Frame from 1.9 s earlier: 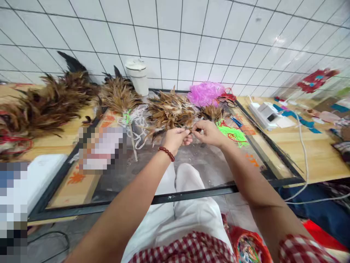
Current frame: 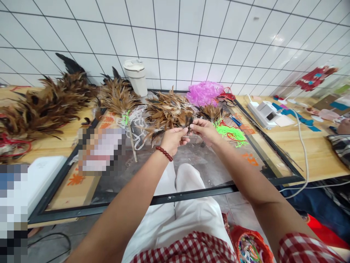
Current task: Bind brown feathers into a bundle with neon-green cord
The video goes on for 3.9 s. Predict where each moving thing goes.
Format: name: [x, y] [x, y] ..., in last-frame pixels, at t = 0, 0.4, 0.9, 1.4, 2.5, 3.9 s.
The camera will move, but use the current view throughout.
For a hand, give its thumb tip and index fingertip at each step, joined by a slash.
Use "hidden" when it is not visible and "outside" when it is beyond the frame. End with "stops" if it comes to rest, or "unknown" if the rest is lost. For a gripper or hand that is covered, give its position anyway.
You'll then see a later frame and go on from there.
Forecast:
small bunch of brown feathers: [188, 123] [180, 121] [181, 120] [186, 124] [186, 120] [186, 119]
left hand: [190, 128]/[189, 131] [183, 124]/[183, 126] [183, 123]/[182, 126] [188, 127]/[188, 129] [184, 125]/[184, 126] [188, 127]/[187, 129]

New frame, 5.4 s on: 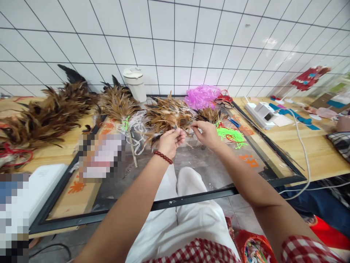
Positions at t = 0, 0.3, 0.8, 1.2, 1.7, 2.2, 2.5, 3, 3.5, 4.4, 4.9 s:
left hand: [182, 128]/[182, 131] [184, 130]/[184, 133] [187, 133]/[185, 134] [186, 132]/[185, 134] [188, 132]/[188, 134] [190, 134]/[189, 135] [190, 134]/[188, 137] [192, 135]/[195, 138] [178, 124]/[178, 127] [182, 128]/[182, 131] [183, 130]/[184, 132]
right hand: [191, 128]/[189, 128] [191, 130]/[187, 131] [189, 132]/[184, 129] [186, 131]/[186, 132] [185, 139]/[184, 120] [186, 132]/[190, 134] [187, 131]/[190, 134] [189, 131]/[193, 134] [190, 131]/[189, 130] [189, 128]/[191, 129] [189, 129]/[190, 127]

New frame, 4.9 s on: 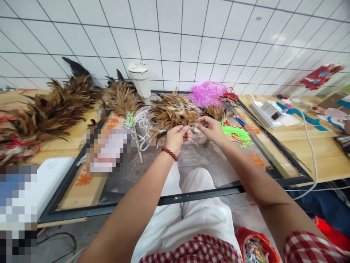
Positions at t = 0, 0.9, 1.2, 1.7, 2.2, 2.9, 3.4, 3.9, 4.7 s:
small bunch of brown feathers: [188, 121] [190, 123] [184, 119] [177, 117] [177, 118] [177, 118] [176, 117] [175, 115] [185, 120]
left hand: [188, 126]/[189, 128] [192, 129]/[192, 132] [186, 124]/[187, 126] [180, 122]/[180, 125] [181, 122]/[181, 125] [181, 122]/[181, 126] [180, 121]/[180, 127] [180, 119]/[180, 123] [192, 126]/[191, 129]
right hand: [194, 126]/[194, 124] [190, 124]/[192, 128] [193, 133]/[195, 133] [206, 127]/[198, 122] [207, 128]/[198, 123] [194, 130]/[193, 131] [192, 130]/[193, 131] [198, 120]/[199, 124] [192, 122]/[191, 125]

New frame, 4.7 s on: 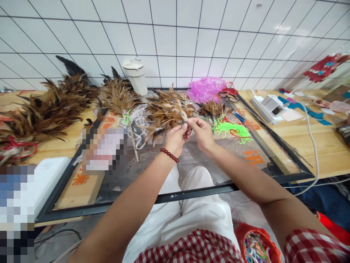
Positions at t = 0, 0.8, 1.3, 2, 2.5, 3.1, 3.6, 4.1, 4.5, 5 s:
small bunch of brown feathers: [182, 117] [182, 117] [187, 120] [186, 120] [191, 121] [186, 119] [163, 111] [168, 113] [180, 116] [170, 113]
left hand: [190, 123]/[189, 126] [186, 120]/[184, 123] [192, 127]/[192, 129] [189, 125]/[188, 128] [197, 131]/[200, 134] [190, 126]/[191, 128] [173, 114]/[174, 117] [175, 116]/[176, 119] [186, 123]/[187, 126] [177, 117]/[177, 121]
right hand: [188, 119]/[188, 122] [184, 124]/[185, 127] [188, 123]/[190, 125] [189, 130]/[185, 123] [192, 128]/[194, 130] [186, 130]/[188, 109] [190, 125]/[189, 117] [184, 132]/[186, 133] [188, 123]/[188, 124] [190, 128]/[188, 127]

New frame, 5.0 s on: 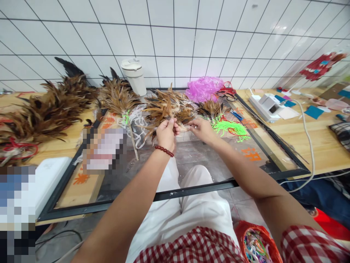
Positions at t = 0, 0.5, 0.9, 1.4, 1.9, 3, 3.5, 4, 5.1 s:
small bunch of brown feathers: [168, 113] [172, 113] [182, 117] [184, 118] [187, 118] [167, 105] [154, 105] [158, 108] [184, 118]
left hand: [175, 116]/[176, 120] [177, 119]/[178, 122] [185, 123]/[185, 127] [185, 125]/[185, 130] [193, 129]/[195, 131] [172, 114]/[173, 118] [162, 110]/[164, 115] [165, 113]/[168, 117] [186, 128]/[185, 133]
right hand: [189, 128]/[187, 126] [189, 120]/[191, 123] [182, 127]/[184, 129] [187, 128]/[187, 127] [187, 124]/[190, 129] [186, 127]/[183, 127] [185, 133]/[178, 128] [192, 127]/[188, 127] [190, 124]/[185, 122]

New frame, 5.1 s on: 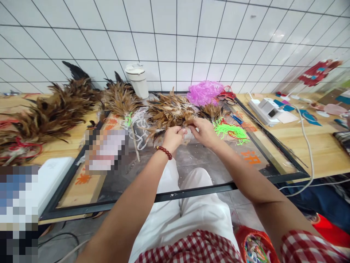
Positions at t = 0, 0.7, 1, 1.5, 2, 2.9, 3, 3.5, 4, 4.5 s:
small bunch of brown feathers: [185, 121] [177, 114] [180, 117] [186, 119] [186, 119] [188, 118] [186, 118] [174, 113] [168, 116] [177, 117]
left hand: [187, 130]/[186, 135] [181, 121]/[182, 125] [183, 125]/[185, 128] [189, 129]/[190, 130] [187, 128]/[189, 130] [193, 129]/[194, 134] [189, 127]/[191, 130] [178, 121]/[180, 125] [173, 122]/[175, 125] [182, 125]/[184, 128]
right hand: [191, 127]/[186, 125] [187, 126]/[189, 128] [187, 124]/[189, 126] [187, 124]/[189, 124] [190, 128]/[187, 129] [190, 122]/[188, 129] [187, 129]/[186, 125] [190, 124]/[191, 114] [188, 131]/[186, 132] [188, 125]/[191, 126]

